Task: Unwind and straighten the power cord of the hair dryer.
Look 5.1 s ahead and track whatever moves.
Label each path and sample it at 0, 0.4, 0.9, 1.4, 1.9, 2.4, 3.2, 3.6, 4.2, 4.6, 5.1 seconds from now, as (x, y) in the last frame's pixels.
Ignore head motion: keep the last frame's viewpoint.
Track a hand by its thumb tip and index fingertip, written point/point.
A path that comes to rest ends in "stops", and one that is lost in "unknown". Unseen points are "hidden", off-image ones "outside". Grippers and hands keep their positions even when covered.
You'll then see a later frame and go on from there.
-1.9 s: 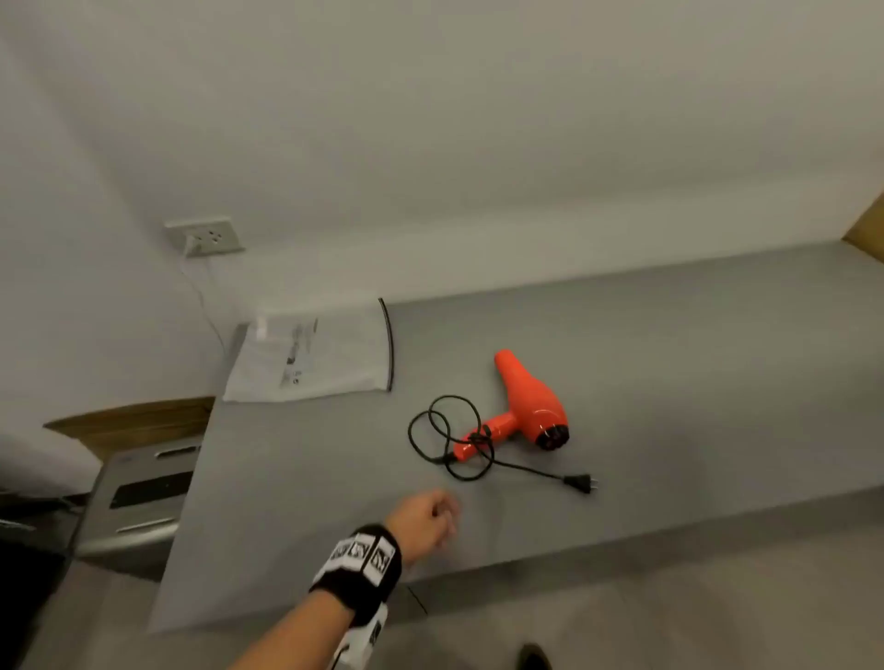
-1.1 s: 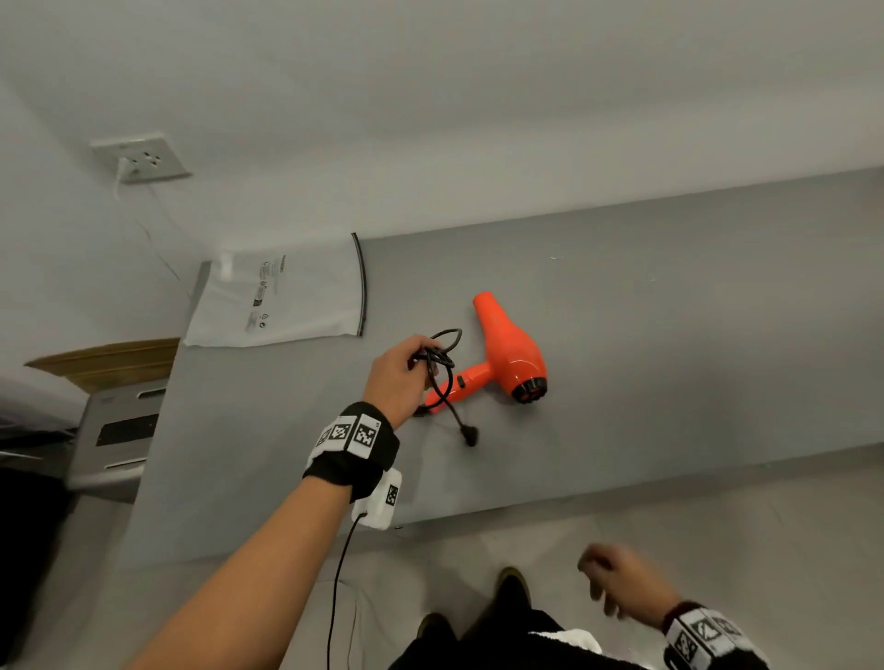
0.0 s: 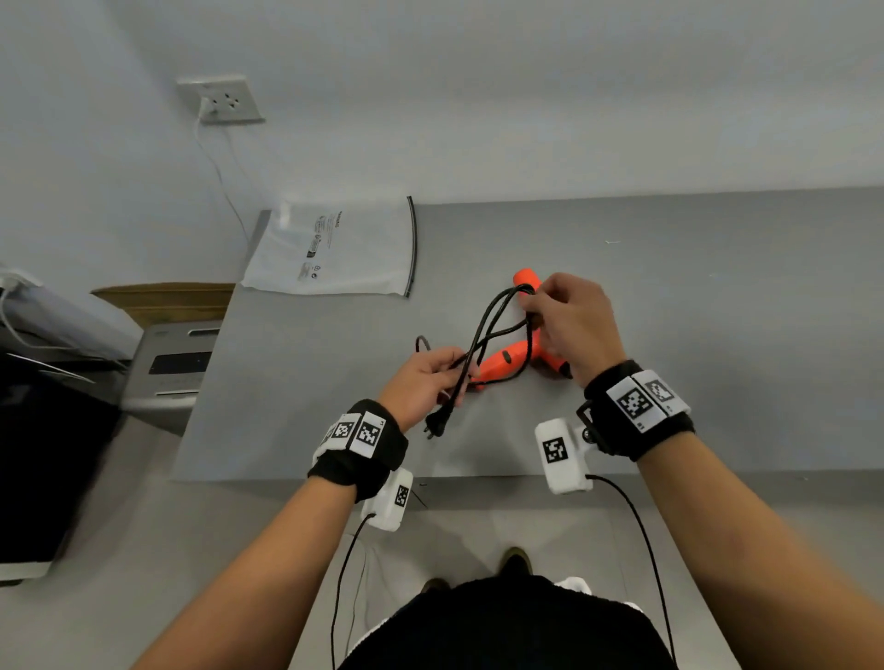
black power cord: (486, 345) (505, 344) (515, 353) (475, 366) (484, 380) (472, 369) (462, 353) (455, 370) (461, 374) (462, 366) (482, 406)
left hand: (457, 374)/(474, 377) (435, 410)/(468, 389) (489, 429)/(473, 370) (429, 350)/(431, 364) (481, 372)/(480, 358) (377, 358)/(394, 370) (378, 329)/(399, 341) (368, 375)/(398, 371) (393, 365)/(419, 355) (404, 358)/(425, 347) (420, 394)/(444, 386)
right hand: (527, 298)/(535, 311) (556, 303)/(562, 309) (554, 325)/(560, 324) (532, 346)/(521, 342) (511, 352)/(499, 359) (606, 328)/(602, 320) (559, 254)/(535, 264) (544, 260)/(527, 255) (490, 323)/(481, 334) (480, 387)/(490, 389) (510, 384)/(497, 387)

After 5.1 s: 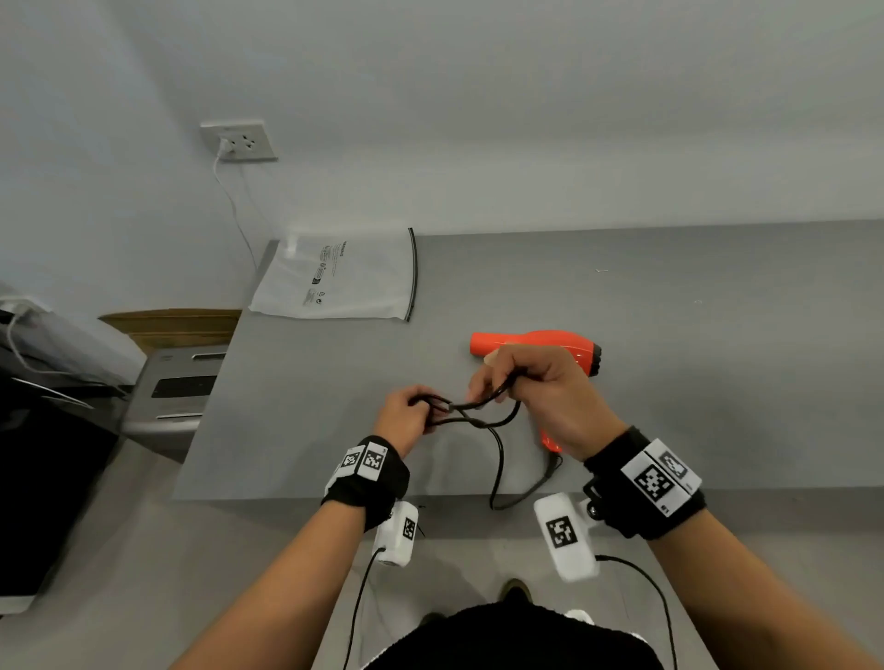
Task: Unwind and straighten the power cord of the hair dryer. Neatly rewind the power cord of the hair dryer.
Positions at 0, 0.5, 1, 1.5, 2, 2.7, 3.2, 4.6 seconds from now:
orange hair dryer: (555, 344) (555, 344) (555, 344) (555, 344) (555, 344) (555, 344) (488, 364) (450, 359)
black power cord: (481, 419) (477, 422) (459, 427) (441, 443) (428, 402) (436, 365) (461, 289) (491, 367)
left hand: (420, 412)/(444, 404) (409, 381)/(420, 373) (399, 378)/(421, 381) (356, 370)/(368, 370) (387, 313)/(388, 292) (397, 293)/(405, 275) (412, 408)/(433, 409) (390, 219)/(416, 243)
right hand: (506, 397)/(495, 398) (494, 449)/(475, 367) (468, 383)/(481, 405) (525, 351)/(515, 370) (478, 357)/(471, 366) (434, 360)/(434, 382) (478, 262)/(458, 285) (501, 408)/(500, 407)

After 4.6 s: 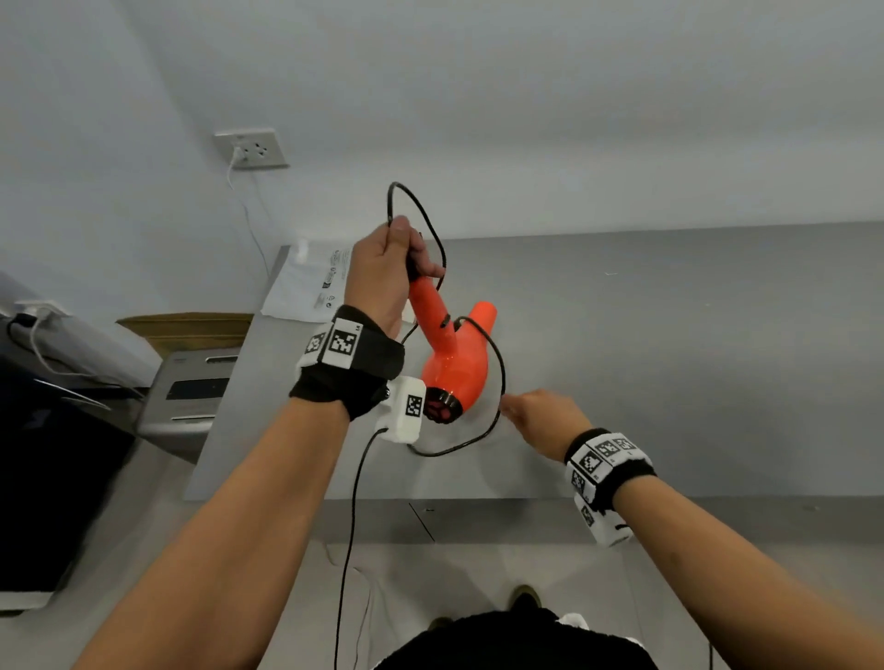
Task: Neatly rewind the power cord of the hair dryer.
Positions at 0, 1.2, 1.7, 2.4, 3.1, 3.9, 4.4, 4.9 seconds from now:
orange hair dryer: (454, 362) (425, 434) (439, 440) (418, 422) (440, 427) (445, 427) (449, 423) (455, 419)
black power cord: (497, 370) (489, 371) (558, 331) (458, 400) (482, 300) (452, 343) (488, 324) (485, 329)
left hand: (397, 224)/(423, 248) (414, 306)/(434, 321) (437, 317)/(458, 339) (385, 290)/(398, 284) (457, 294)/(478, 326) (460, 316)/(463, 279) (469, 300)/(487, 331) (476, 309)/(460, 349)
right hand: (509, 412)/(507, 410) (526, 344)/(523, 310) (447, 324)/(459, 293) (468, 431)/(484, 429) (471, 303)/(470, 289) (454, 386)/(461, 383) (490, 313)/(476, 289) (482, 323)/(480, 332)

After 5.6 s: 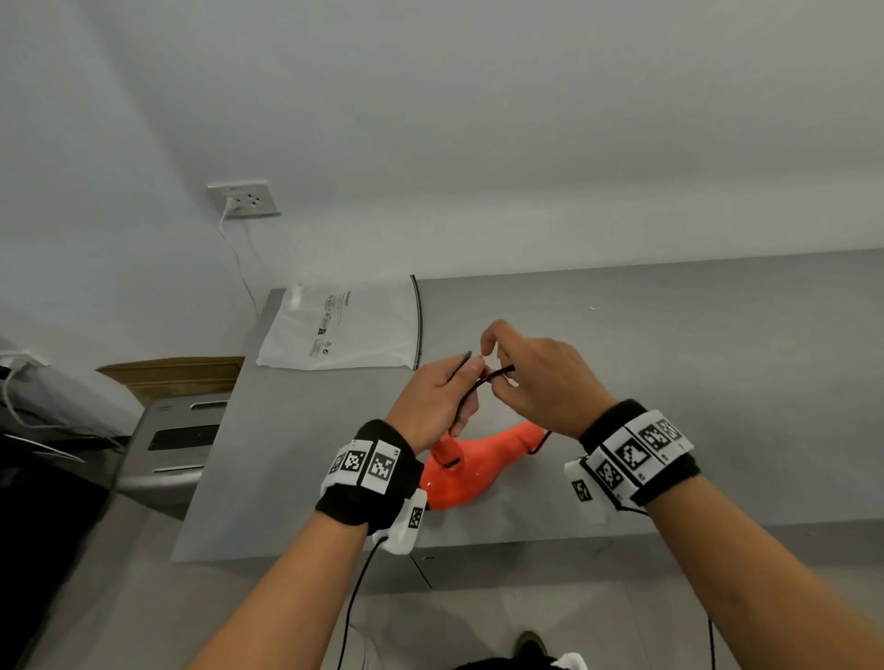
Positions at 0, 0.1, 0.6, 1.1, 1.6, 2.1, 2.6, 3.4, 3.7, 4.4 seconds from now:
orange hair dryer: (470, 467) (474, 467) (464, 463) (443, 467) (466, 475) (464, 481) (466, 479) (471, 483) (468, 485) (466, 478)
black power cord: (483, 378) (486, 373) (478, 390) (452, 375) (477, 360) (473, 367) (464, 385) (473, 375) (475, 369) (461, 386)
left hand: (478, 357)/(482, 387) (478, 354)/(476, 389) (476, 362)/(470, 394) (434, 345)/(434, 372) (453, 346)/(444, 377) (453, 350)/(448, 386) (447, 348)/(438, 376) (463, 345)/(464, 376) (469, 351)/(474, 380) (469, 349)/(453, 379)
right hand: (494, 374)/(485, 351) (486, 376)/(472, 351) (483, 378)/(501, 389) (571, 465)/(582, 480) (478, 372)/(475, 368) (459, 391)/(456, 395) (566, 412)/(569, 422) (472, 393)/(476, 394) (462, 388)/(485, 383) (494, 422)/(504, 445)

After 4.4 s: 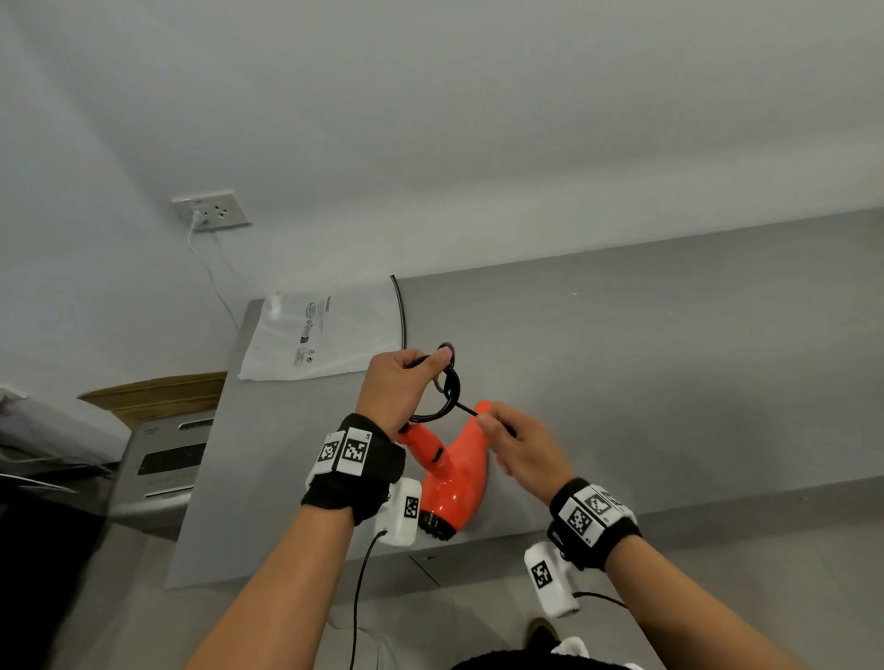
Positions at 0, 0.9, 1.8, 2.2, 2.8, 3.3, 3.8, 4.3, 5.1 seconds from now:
orange hair dryer: (454, 478) (446, 458) (460, 471) (459, 472) (457, 460) (456, 462) (455, 461) (462, 459) (505, 447)
black power cord: (443, 385) (426, 369) (467, 367) (470, 381) (471, 370) (463, 372) (454, 377) (459, 383) (602, 400)
left hand: (448, 347)/(434, 379) (397, 330)/(401, 350) (475, 352)/(466, 345) (469, 368)/(473, 356) (347, 369)/(342, 353) (441, 362)/(439, 357) (452, 359)/(444, 343) (436, 352)/(424, 323) (513, 468)/(506, 420)
right hand: (480, 418)/(492, 440) (512, 535)/(534, 564) (474, 408)/(475, 435) (478, 369)/(472, 371) (497, 356)/(490, 363) (488, 344)/(478, 350) (474, 354)/(465, 362) (479, 363)/(472, 372) (621, 411)/(610, 391)

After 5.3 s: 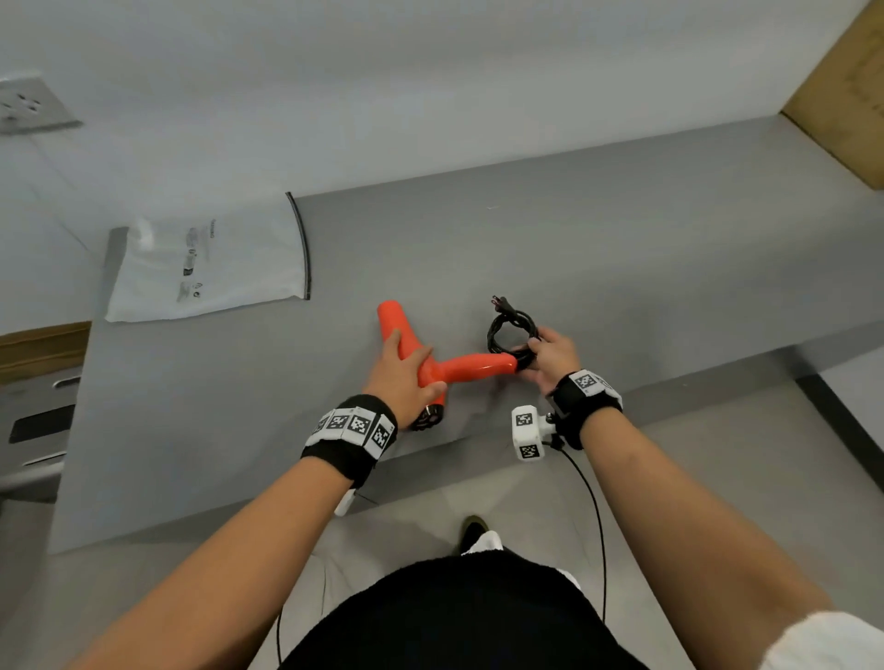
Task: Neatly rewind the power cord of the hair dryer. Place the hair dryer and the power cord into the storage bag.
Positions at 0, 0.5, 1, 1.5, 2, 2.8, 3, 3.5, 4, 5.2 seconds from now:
orange hair dryer: (428, 369) (428, 368) (417, 375) (417, 375) (417, 375) (417, 375) (417, 375) (417, 375) (417, 375) (432, 317)
black power cord: (514, 334) (496, 325) (496, 325) (496, 325) (496, 325) (496, 325) (496, 325) (496, 325) (496, 325) hidden
white zip storage bag: (213, 261) (213, 261) (213, 261) hidden hidden (280, 328) (296, 324) (310, 334) (359, 290) (336, 294)
right hand: (534, 351)/(524, 334) (528, 360)/(539, 349) unknown

